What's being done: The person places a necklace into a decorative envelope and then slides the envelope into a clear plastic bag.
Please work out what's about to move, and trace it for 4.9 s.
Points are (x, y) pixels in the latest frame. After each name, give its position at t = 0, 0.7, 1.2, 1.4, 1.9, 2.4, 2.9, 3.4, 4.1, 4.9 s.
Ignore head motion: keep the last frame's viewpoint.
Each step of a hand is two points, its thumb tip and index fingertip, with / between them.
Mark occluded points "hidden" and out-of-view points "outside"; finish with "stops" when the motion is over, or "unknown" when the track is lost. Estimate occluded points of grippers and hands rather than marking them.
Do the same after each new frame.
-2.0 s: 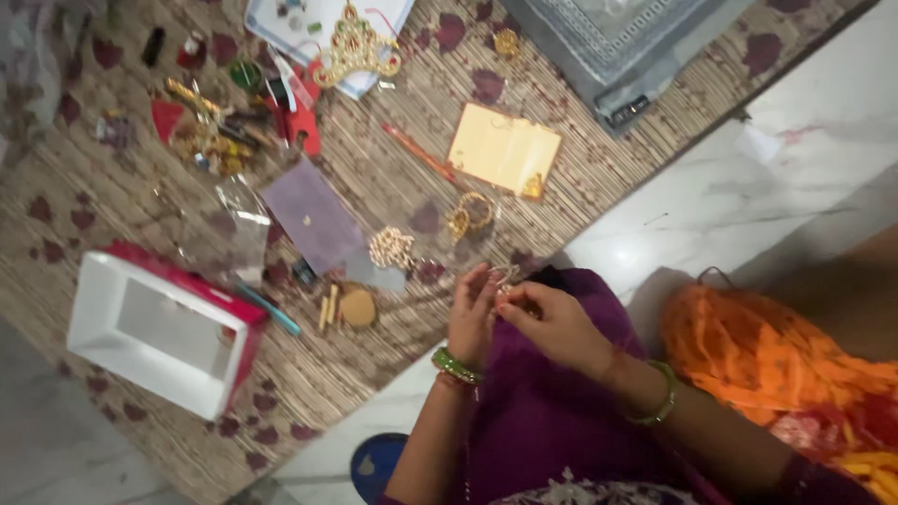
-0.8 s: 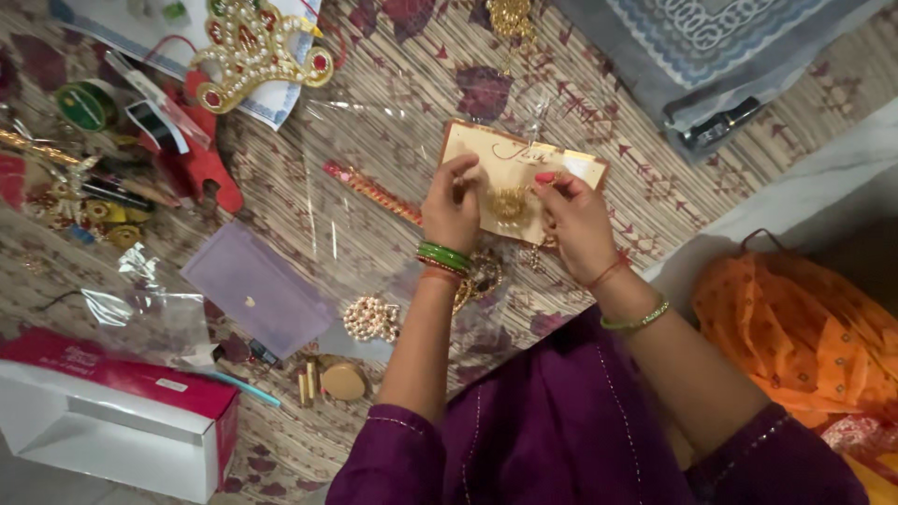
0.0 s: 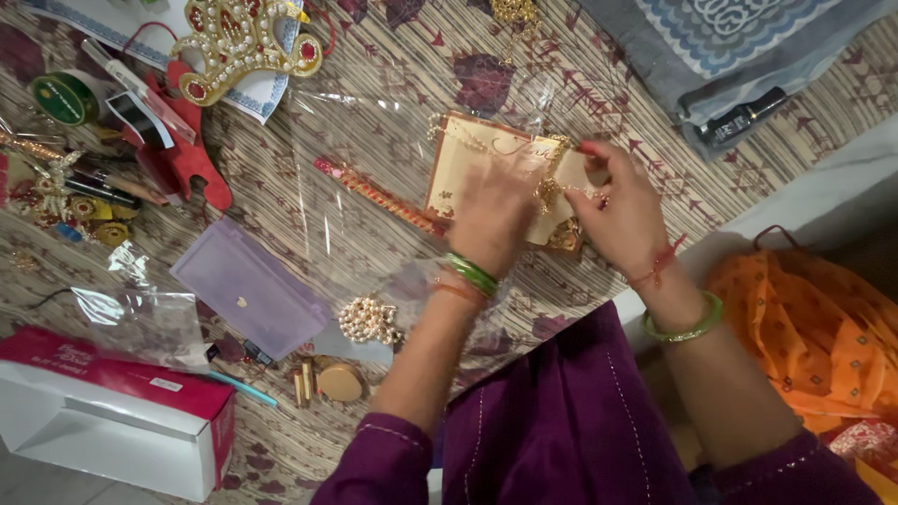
gold chain necklace with pendant: (549, 182) (486, 167) (482, 170) (480, 167) (481, 159) (481, 159) (485, 158) (484, 160) (539, 205) (526, 191)
cream and gold decorative envelope card: (508, 182) (512, 166) (511, 167) (509, 167) (511, 173) (512, 178) (519, 179) (512, 176) (526, 197) (552, 202)
left hand: (531, 207)/(539, 167) (550, 208)/(565, 158) (598, 172)/(593, 120) (589, 156)/(586, 121) (589, 166)/(587, 141) (590, 164)/(590, 143) (591, 168)/(594, 148) (599, 170)/(606, 136) (498, 162)/(458, 151) (486, 135)/(481, 131)
right hand: (569, 192)/(587, 145) (615, 163)/(614, 136) (625, 147)/(623, 130) (624, 144)/(618, 129) (629, 154)/(624, 142) (629, 150)/(627, 135) (624, 148)/(620, 128) (627, 193)/(624, 171) (560, 174)/(567, 136) (518, 203)/(529, 154)

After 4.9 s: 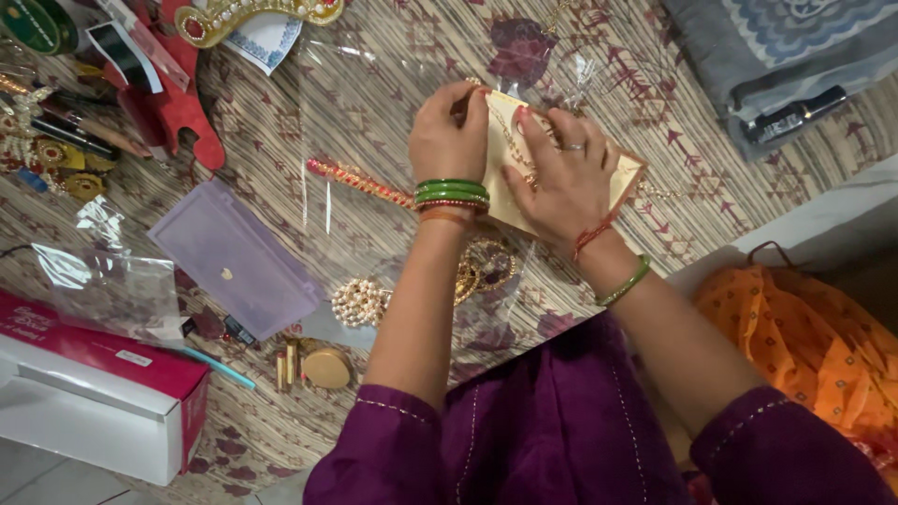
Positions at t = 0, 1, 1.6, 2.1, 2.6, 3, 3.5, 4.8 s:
gold chain necklace with pendant: (516, 157) (495, 99) (524, 192) (534, 196) (537, 199) (533, 201) (539, 202) (540, 184)
cream and gold decorative envelope card: (544, 167) (556, 166) (524, 185) (533, 188) (536, 190) (545, 185) (536, 180) (523, 175)
left hand: (479, 91)/(474, 89) (492, 120)/(490, 88) (493, 137)/(468, 98) (503, 150)/(469, 94) (509, 158)/(459, 104) (496, 151)/(479, 101) (516, 156)/(448, 80) (549, 215)/(525, 175)
right hand: (507, 171)/(523, 116) (517, 141)/(503, 113) (480, 115)/(470, 83) (482, 103)/(477, 89) (478, 107)/(485, 96) (560, 71)/(550, 65) (570, 154)/(561, 133) (563, 128)/(568, 101)

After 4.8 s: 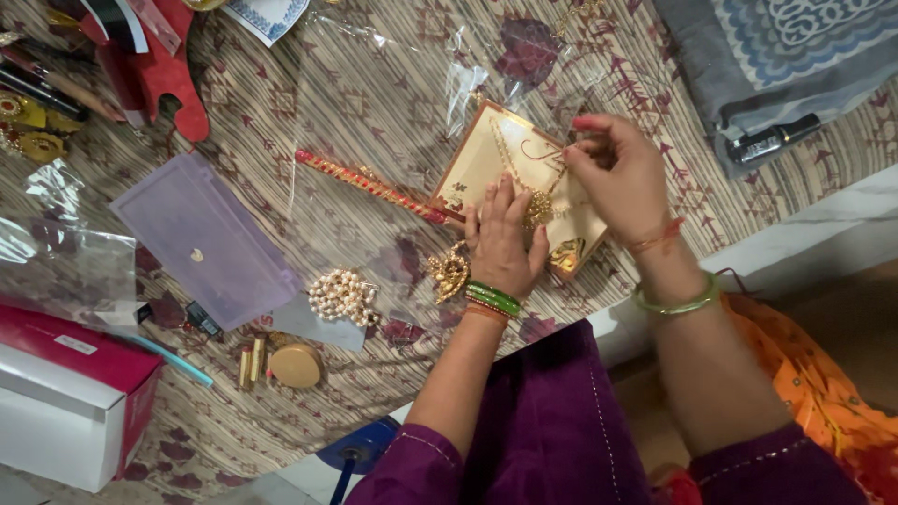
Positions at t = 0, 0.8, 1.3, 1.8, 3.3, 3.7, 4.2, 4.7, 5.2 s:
left hand: (540, 230)/(523, 190) (539, 232)/(522, 192) (535, 238)/(518, 198) (536, 239)/(519, 199) (559, 187)/(548, 170) (552, 182)/(544, 174) (545, 186)/(545, 176) (547, 184)/(545, 175) (547, 184)/(551, 164)
right hand: (567, 152)/(574, 127) (578, 156)/(578, 145) (584, 157)/(580, 146) (569, 163)/(571, 150) (569, 170)/(557, 159) (566, 166)/(557, 155) (565, 165)/(563, 152) (560, 178)/(554, 157) (555, 176)/(563, 158)

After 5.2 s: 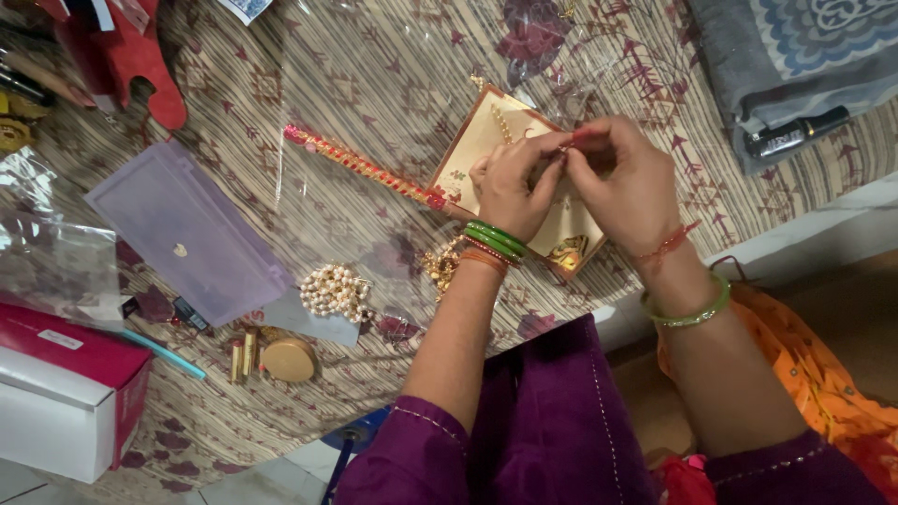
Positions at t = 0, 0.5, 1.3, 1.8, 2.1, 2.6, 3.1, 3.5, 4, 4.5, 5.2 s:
gold chain necklace with pendant: (547, 164) (546, 164) (550, 198) (547, 203) (544, 203) (543, 202) (535, 209) stops
left hand: (562, 162)/(566, 140) (559, 160)/(565, 140) (556, 167)/(562, 140) (553, 163)/(560, 132) (550, 170)/(559, 149) (550, 170)/(553, 149) (546, 180)/(551, 147) (544, 179)/(550, 151) (542, 178)/(552, 161) stops
right hand: (571, 153)/(580, 133) (570, 163)/(578, 135) (570, 166)/(574, 148) (563, 171)/(567, 154) (568, 177)/(568, 156) (562, 183)/(563, 164) (556, 177)/(561, 161) (564, 175)/(568, 159) (560, 181)/(567, 161) (557, 183)/(562, 159) (563, 182)/(573, 172)

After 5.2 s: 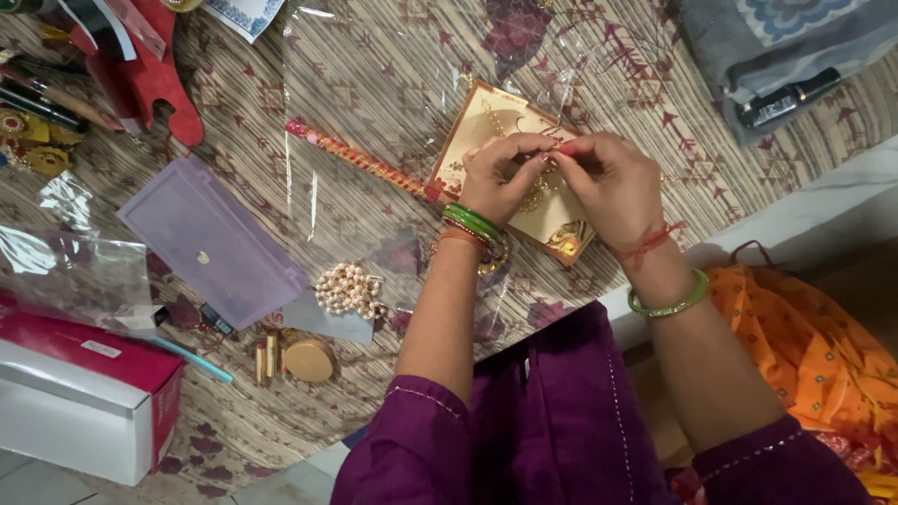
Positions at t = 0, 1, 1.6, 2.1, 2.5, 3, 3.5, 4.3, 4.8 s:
gold chain necklace with pendant: (539, 188) (537, 184) (537, 181) (537, 182) (537, 182) (540, 181) (540, 183) (555, 161) (557, 148)
left hand: (542, 162)/(546, 146) (542, 158)/(550, 141) (541, 151)/(543, 141) (544, 155)/(540, 141) (543, 154)/(539, 139) (548, 155)/(548, 134) (553, 160)/(558, 141) (551, 183)/(544, 144) (557, 151)/(539, 124)
right hand: (559, 157)/(568, 147) (557, 157)/(564, 137) (555, 156)/(559, 139) (561, 159)/(559, 138) (559, 156)/(560, 133) (571, 147)/(571, 133) (567, 152)/(577, 128) (596, 127)/(595, 109) (589, 124)/(579, 112)

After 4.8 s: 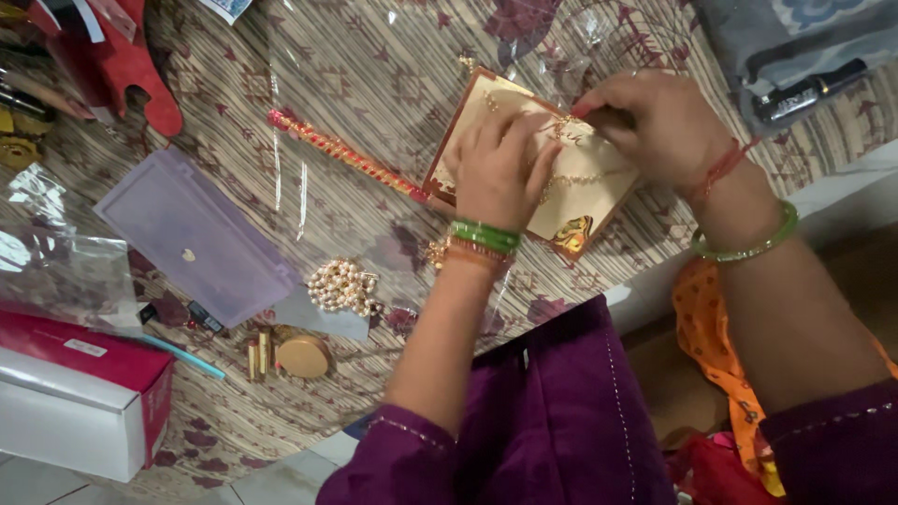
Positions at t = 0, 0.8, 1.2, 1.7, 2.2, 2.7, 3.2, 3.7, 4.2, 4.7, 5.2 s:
gold chain necklace with pendant: (557, 144) (567, 140) (578, 137) (578, 136) (574, 137) (578, 139) (573, 144) (580, 141) (563, 144) (583, 141) (576, 144)
cream and gold decorative envelope card: (529, 161) (529, 162) (517, 127) stops
left hand: (557, 147)/(540, 119) (570, 151)/(551, 127) (573, 143)/(571, 130) (573, 142)/(569, 135) (565, 146)/(567, 137) (571, 149)/(568, 138) (563, 144)/(568, 123) (572, 148)/(574, 133) stops
right hand: (590, 120)/(580, 108) (587, 118)/(576, 105) (598, 132)/(586, 115) (599, 129)/(600, 115) (593, 133)/(588, 121) (600, 129)/(593, 115) (597, 136)/(585, 127) (597, 133)/(589, 114) (594, 133)/(574, 111) (613, 118)/(601, 103) (594, 148)/(575, 131)

